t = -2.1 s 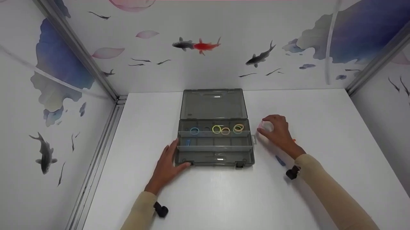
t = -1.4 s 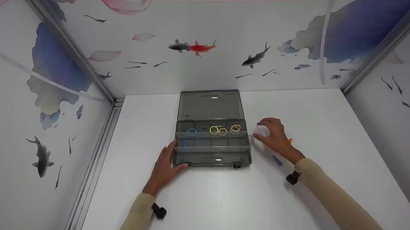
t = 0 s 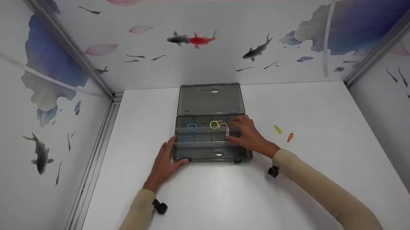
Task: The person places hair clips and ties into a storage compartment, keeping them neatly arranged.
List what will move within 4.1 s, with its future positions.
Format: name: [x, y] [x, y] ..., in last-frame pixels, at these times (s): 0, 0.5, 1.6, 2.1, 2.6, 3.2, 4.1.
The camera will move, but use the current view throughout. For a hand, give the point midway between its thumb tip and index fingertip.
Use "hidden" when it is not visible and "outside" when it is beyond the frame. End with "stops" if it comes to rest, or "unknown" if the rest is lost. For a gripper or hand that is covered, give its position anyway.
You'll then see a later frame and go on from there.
pink hair clip: [227, 132] [218, 132] [203, 134] [197, 134] [193, 135] [188, 137] [188, 137]
right hand: [229, 133] [221, 133] [205, 134] [200, 135] [196, 134] [203, 133] [226, 128]

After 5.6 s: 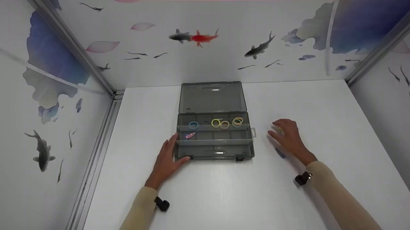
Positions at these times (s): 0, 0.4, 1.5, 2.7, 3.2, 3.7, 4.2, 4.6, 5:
yellow hair clip: [280, 128] [280, 128] [279, 126] [272, 122] [265, 122] [253, 126] [242, 131] stops
right hand: [273, 129] [280, 129] [282, 129] [275, 124] [268, 124] [257, 128] [246, 133] stops

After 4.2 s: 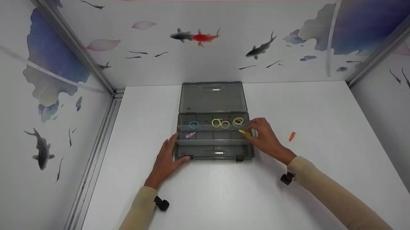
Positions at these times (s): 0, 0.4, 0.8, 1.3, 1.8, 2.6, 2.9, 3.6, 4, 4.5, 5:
yellow hair clip: [243, 132] [241, 134] [241, 134] [240, 142] stops
right hand: [247, 134] [245, 135] [245, 136] [247, 134] [258, 132] [279, 134] [286, 135] [291, 139] stops

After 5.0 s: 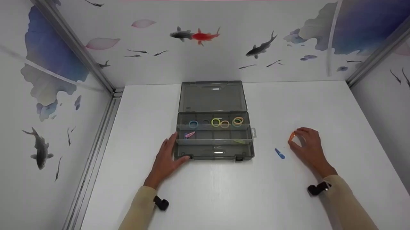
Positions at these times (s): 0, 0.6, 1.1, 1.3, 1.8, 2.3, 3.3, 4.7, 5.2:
orange hair clip: [292, 136] [287, 136] [272, 134] [265, 133] [252, 133] [246, 132] [244, 130] [243, 135] [243, 135]
right hand: [293, 138] [289, 137] [274, 135] [267, 135] [253, 134] [248, 133] [246, 131] [274, 138] [275, 147]

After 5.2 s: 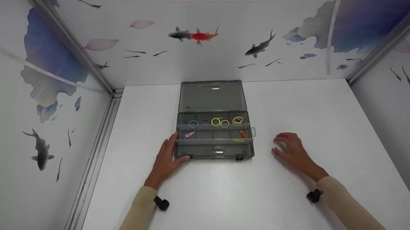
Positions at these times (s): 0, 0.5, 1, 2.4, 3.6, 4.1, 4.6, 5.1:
blue hair clip: [280, 152] [280, 152] [280, 151] [280, 149] [280, 149] [269, 136] [254, 128] [241, 128]
right hand: [275, 146] [278, 151] [279, 151] [281, 151] [285, 151] [274, 139] [260, 131] [247, 131]

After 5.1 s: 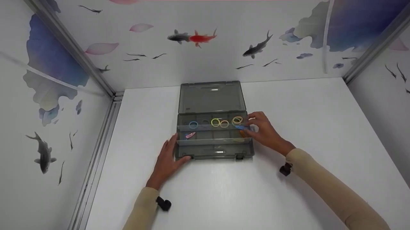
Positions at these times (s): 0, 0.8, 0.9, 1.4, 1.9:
blue hair clip: [241, 128] [225, 130] [224, 130] [222, 131] [222, 136]
right hand: [246, 130] [231, 132] stops

